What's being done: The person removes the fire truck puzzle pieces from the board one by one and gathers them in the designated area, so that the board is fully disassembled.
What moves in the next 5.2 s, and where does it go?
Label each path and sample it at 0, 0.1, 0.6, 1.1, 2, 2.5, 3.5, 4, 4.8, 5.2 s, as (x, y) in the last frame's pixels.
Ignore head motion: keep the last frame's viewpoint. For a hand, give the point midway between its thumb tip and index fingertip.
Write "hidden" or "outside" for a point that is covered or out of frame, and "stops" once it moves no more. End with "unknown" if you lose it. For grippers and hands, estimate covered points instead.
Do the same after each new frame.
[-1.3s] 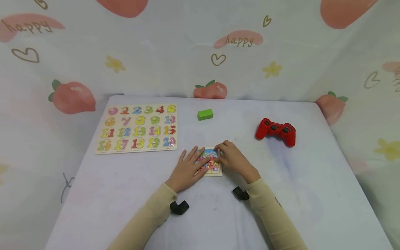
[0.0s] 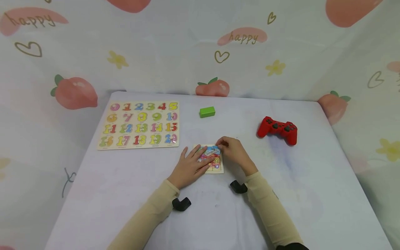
blue sky and ladder puzzle piece: (216, 149) (217, 148) (247, 151) (258, 152) stops
right hand: (217, 146) (219, 144) (249, 147) (260, 149) (256, 147) (217, 160) (216, 160) (216, 159) (217, 156) (217, 155)

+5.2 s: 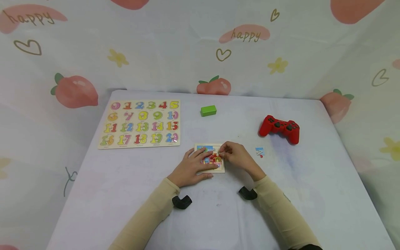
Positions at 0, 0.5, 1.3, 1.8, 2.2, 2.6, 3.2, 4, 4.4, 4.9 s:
red and yellow hose puzzle piece: (217, 158) (218, 155) (261, 162) stops
right hand: (219, 154) (220, 151) (263, 159) (265, 161) (264, 161) (265, 161) (224, 159) (218, 166) stops

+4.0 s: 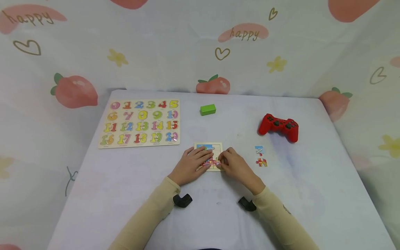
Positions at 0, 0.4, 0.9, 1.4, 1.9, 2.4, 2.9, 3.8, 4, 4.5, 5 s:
rear wheel corner puzzle piece: (217, 165) (216, 164) (216, 164) (216, 164) (217, 163) (221, 163) (252, 169) (266, 176) stops
right hand: (217, 164) (218, 165) (217, 165) (218, 165) (217, 165) (224, 162) (255, 168) (267, 175) (267, 173) (266, 173) (227, 154)

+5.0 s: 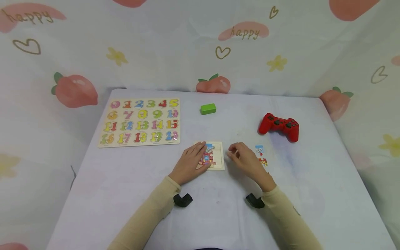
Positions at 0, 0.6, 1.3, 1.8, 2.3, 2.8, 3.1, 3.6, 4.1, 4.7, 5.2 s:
blue sky and tree puzzle piece: (210, 147) (210, 147) (208, 146) (209, 147) (236, 143) (246, 147) stops
right hand: (227, 154) (210, 150) (211, 151) (214, 147) (240, 142) (250, 146) (247, 147) (247, 150) (251, 140) (220, 147) (209, 156)

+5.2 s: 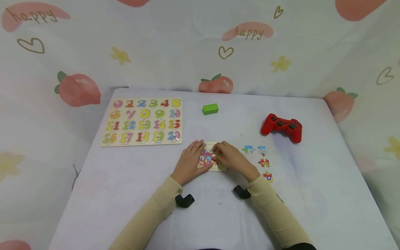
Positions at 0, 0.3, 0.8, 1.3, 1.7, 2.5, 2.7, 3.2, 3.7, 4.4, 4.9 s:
red truck window puzzle piece: (210, 157) (210, 157) (210, 157) (210, 156) (224, 153) (251, 161) stops
right hand: (211, 156) (211, 156) (211, 155) (211, 153) (225, 151) (253, 160) (252, 159) (253, 162) (251, 158) (213, 166) (213, 165)

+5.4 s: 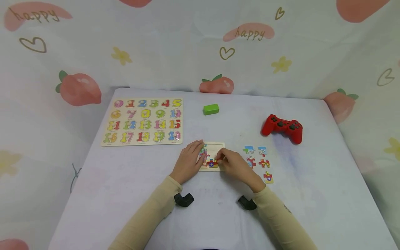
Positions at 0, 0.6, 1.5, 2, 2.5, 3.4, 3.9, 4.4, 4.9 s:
front wheel edge puzzle piece: (212, 164) (256, 166) (254, 177) (253, 177) (255, 176) stops
blue and green corner puzzle piece: (204, 147) (204, 147) (204, 147) (204, 147) (204, 147) (203, 148) (202, 147) (203, 147) (222, 143)
right hand: (216, 162) (260, 166) (257, 176) (255, 178) (237, 166) (205, 152) (204, 151) (205, 151) (225, 146)

